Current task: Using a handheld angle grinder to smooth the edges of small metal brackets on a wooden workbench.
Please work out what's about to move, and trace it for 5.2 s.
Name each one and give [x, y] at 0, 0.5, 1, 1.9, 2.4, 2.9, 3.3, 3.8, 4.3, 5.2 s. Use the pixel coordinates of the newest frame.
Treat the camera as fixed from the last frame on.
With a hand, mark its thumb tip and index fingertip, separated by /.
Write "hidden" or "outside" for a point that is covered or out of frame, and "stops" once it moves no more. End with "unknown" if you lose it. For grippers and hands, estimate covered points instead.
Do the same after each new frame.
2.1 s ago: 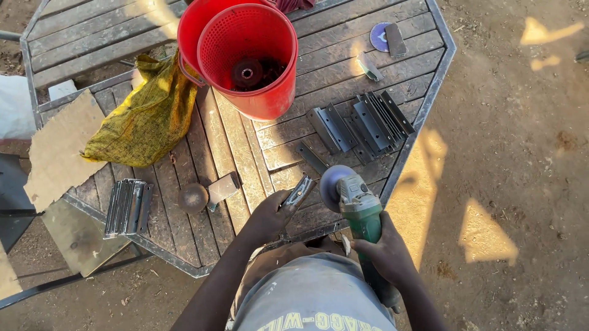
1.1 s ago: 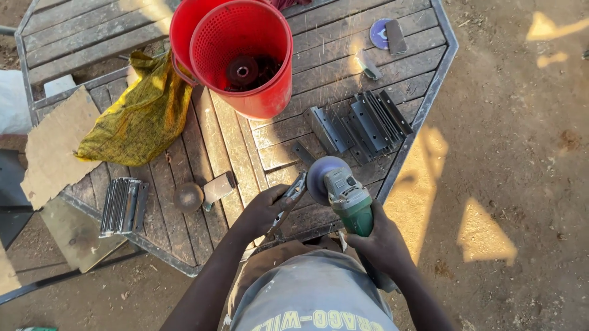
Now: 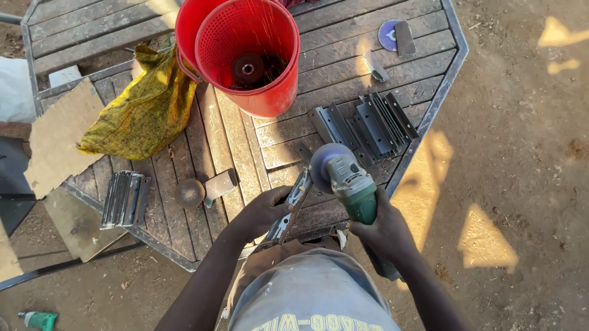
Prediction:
green angle grinder: [357, 199] [367, 200] [349, 218] [358, 208] [366, 205] [353, 223] [359, 222] [361, 227] [351, 231] [249, 273]
dark metal angle bracket with holes: [291, 202] [277, 174] [255, 155] [260, 159] [258, 162] [248, 161] [248, 169] [251, 171] [230, 178] [178, 204]
left hand: [293, 204]/[299, 190] [273, 183]/[278, 177] [248, 144]/[251, 135] [255, 145]/[256, 137] [253, 146]/[252, 137] [236, 145]/[242, 140] [242, 149]/[238, 154] [244, 155]/[236, 152] [221, 159]/[209, 152] [166, 185]/[163, 177]
right hand: [345, 229]/[363, 192] [350, 223]/[370, 194] [339, 246]/[352, 199] [347, 236]/[362, 195] [352, 233]/[368, 198] [341, 248]/[356, 206] [347, 247]/[361, 209] [351, 254]/[363, 208] [336, 260]/[350, 218] [237, 304]/[259, 261]

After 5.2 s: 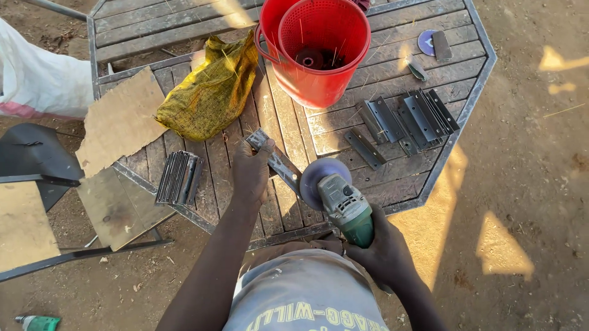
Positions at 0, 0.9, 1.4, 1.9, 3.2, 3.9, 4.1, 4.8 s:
green angle grinder: [353, 221] [344, 205] [329, 184] [326, 180] [328, 186] [339, 190] [328, 192] [316, 189]
dark metal angle bracket with holes: [276, 162] [248, 139] [260, 84] [265, 99] [261, 104] [230, 94] [242, 100] [252, 108]
left hand: [272, 141]/[263, 138] [238, 123]/[241, 114] [209, 49]/[233, 53] [236, 61]/[247, 71] [233, 62]/[243, 76] [200, 65]/[206, 61] [188, 63]/[217, 61] [215, 76]/[219, 75]
right hand: [346, 246]/[359, 211] [326, 226]/[342, 202] [319, 202]/[313, 187] [321, 198]/[312, 172] [323, 204]/[318, 188] [327, 210]/[330, 190] [317, 215]/[323, 191] [303, 214]/[314, 182]

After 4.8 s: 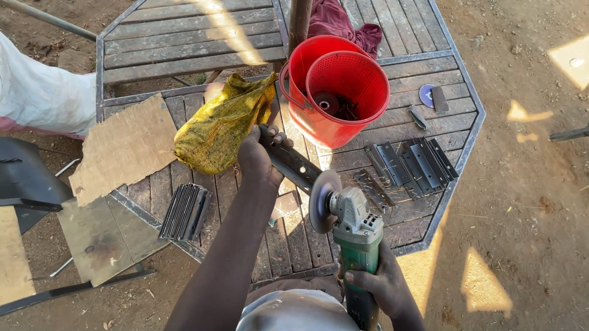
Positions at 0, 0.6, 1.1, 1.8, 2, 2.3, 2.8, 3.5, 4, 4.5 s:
green angle grinder: [358, 248] [365, 244] [371, 245] [372, 232] [363, 232] [356, 230] [353, 231] [387, 241] [364, 232] [356, 234]
dark metal angle bracket with holes: [291, 161] [299, 157] [302, 155] [289, 165] [294, 168] [295, 168] [287, 163] [299, 209] [317, 216] [311, 210]
left hand: [256, 128]/[264, 128] [260, 120]/[270, 120] [264, 117]/[277, 114] [253, 131]/[267, 136] [267, 134]/[277, 142] [267, 130]/[278, 136] [260, 124]/[271, 130] [284, 190]/[296, 220] [305, 204]/[304, 228] [300, 197]/[302, 224]
right hand: [348, 276]/[353, 240] [357, 271]/[355, 238] [373, 271]/[353, 251] [358, 257]/[379, 239] [353, 255]/[374, 229] [349, 253]/[368, 219] [349, 251]/[364, 215] [371, 257]/[390, 245] [353, 253]/[371, 240] [349, 256]/[366, 236]

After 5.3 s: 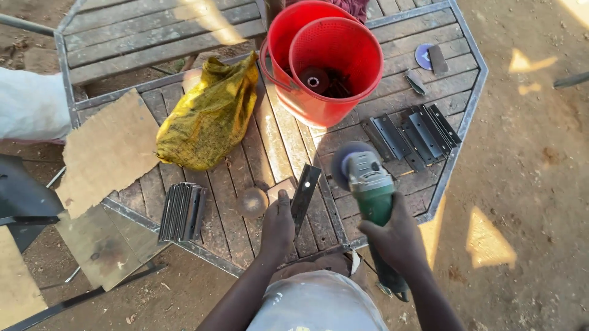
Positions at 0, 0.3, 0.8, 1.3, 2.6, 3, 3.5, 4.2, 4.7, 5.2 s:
green angle grinder: [375, 202] [368, 202] [372, 212] [384, 224] [376, 231] [370, 228] [362, 225] [435, 273] [470, 277] [460, 226]
dark metal angle bracket with holes: [303, 199] [301, 204] [301, 209] [278, 206] [155, 226] [144, 204] [173, 210] hidden hidden hidden
dark metal angle bracket with holes: [373, 166] [373, 166] [373, 166] [373, 166] [373, 166] [373, 166] [373, 166] [373, 166] [377, 170] [357, 171]
left hand: [283, 192]/[293, 217] [286, 198]/[286, 223] [283, 201]/[289, 228] [272, 202]/[281, 199] [160, 215]/[171, 231] [140, 204]/[149, 210] [166, 205]/[170, 202] [353, 188]/[345, 196] [371, 159]/[369, 163] [351, 152]/[346, 156]
right hand: [360, 226]/[379, 206] [357, 230]/[376, 208] [362, 237]/[380, 214] [370, 240]/[389, 223] [357, 251]/[385, 235] unknown

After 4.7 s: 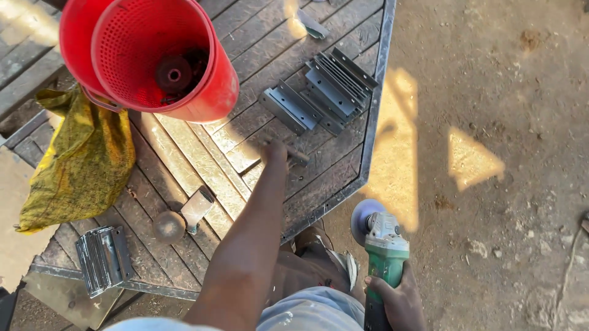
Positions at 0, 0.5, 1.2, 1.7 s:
green angle grinder: [384, 261] [351, 217] [336, 236] [317, 259]
dark metal angle bracket with holes: [288, 153] [240, 177] [252, 195] [214, 212]
left hand: [276, 143]/[279, 146] [223, 160]/[227, 160] [236, 177]/[245, 174] [192, 197]/[192, 193]
right hand: [370, 279]/[386, 261] [341, 237]/[356, 214] [328, 262]/[345, 237] [308, 289]/[325, 258]

